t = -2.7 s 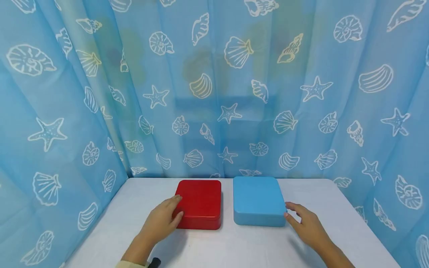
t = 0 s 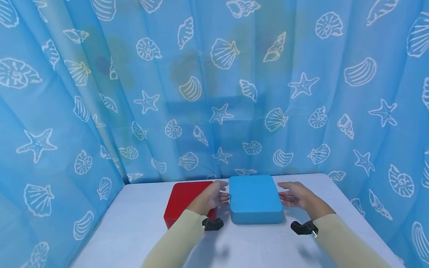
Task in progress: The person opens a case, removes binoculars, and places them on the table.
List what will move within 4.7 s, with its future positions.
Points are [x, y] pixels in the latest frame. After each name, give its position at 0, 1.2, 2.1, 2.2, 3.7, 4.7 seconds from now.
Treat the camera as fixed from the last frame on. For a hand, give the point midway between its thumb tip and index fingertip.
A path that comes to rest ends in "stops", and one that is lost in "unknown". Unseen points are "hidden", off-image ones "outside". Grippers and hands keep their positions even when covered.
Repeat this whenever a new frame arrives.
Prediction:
right hand: [282, 182] [276, 190] [277, 192] [276, 192] [271, 188] [272, 184]

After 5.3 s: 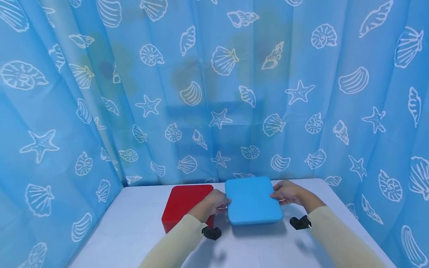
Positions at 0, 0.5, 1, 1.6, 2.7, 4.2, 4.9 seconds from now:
blue square case lid: [253, 199] [255, 205] [257, 214] [257, 228] [258, 246] [262, 261] [262, 264]
left hand: [231, 195] [232, 200] [233, 206] [232, 218] [232, 241] [235, 255] [233, 248]
right hand: [272, 191] [275, 196] [277, 203] [279, 213] [283, 232] [289, 251] unknown

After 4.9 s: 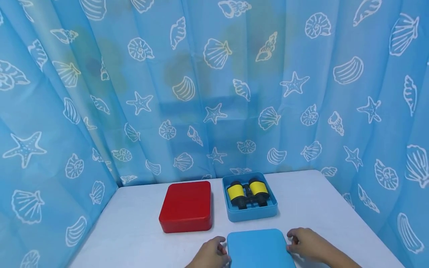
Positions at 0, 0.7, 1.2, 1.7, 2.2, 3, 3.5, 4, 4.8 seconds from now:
yellow and black binoculars: [248, 194] [248, 194] [249, 192] [246, 191] [247, 191] [252, 183] [265, 181] [280, 183] [299, 192]
left hand: [232, 244] [240, 196] stops

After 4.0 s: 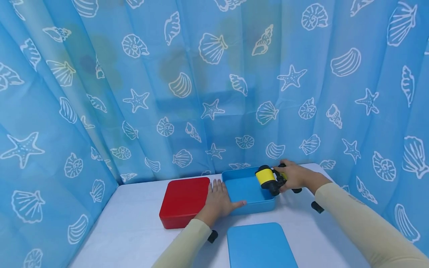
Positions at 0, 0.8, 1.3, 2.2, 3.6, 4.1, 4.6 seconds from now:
yellow and black binoculars: [278, 178] [297, 186] [302, 187] stops
right hand: [276, 177] [294, 186] [301, 188] [285, 177] [216, 187] [210, 190] [210, 188]

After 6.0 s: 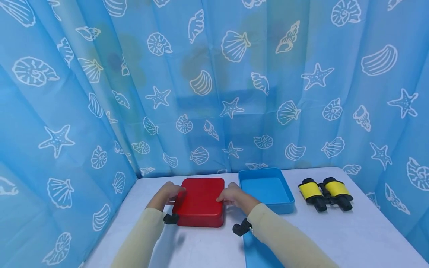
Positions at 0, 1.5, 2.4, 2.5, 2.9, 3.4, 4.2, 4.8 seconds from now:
red square case lid: [199, 197] [197, 193] [197, 190] [196, 190] [196, 187] [193, 194] [193, 205] [193, 216]
left hand: [186, 189] [184, 190] [182, 186] [181, 186] [180, 184] [178, 188] [178, 199] [178, 207]
right hand: [225, 192] [221, 188] [220, 185] [220, 185] [219, 182] [219, 186] [220, 194] [221, 204]

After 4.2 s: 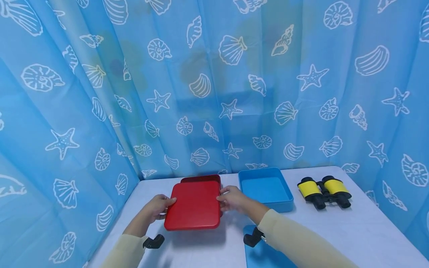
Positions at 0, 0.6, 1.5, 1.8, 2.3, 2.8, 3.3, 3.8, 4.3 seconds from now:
red square case lid: [194, 205] [193, 215] [192, 236] [192, 242] [190, 251] [191, 252] stops
left hand: [179, 199] [179, 207] [176, 224] [175, 231] [173, 240] [174, 242] [174, 244] [175, 246] [177, 232]
right hand: [220, 193] [221, 203] [222, 223] [222, 230] [221, 236] [221, 238] [219, 240] [220, 241] [222, 234]

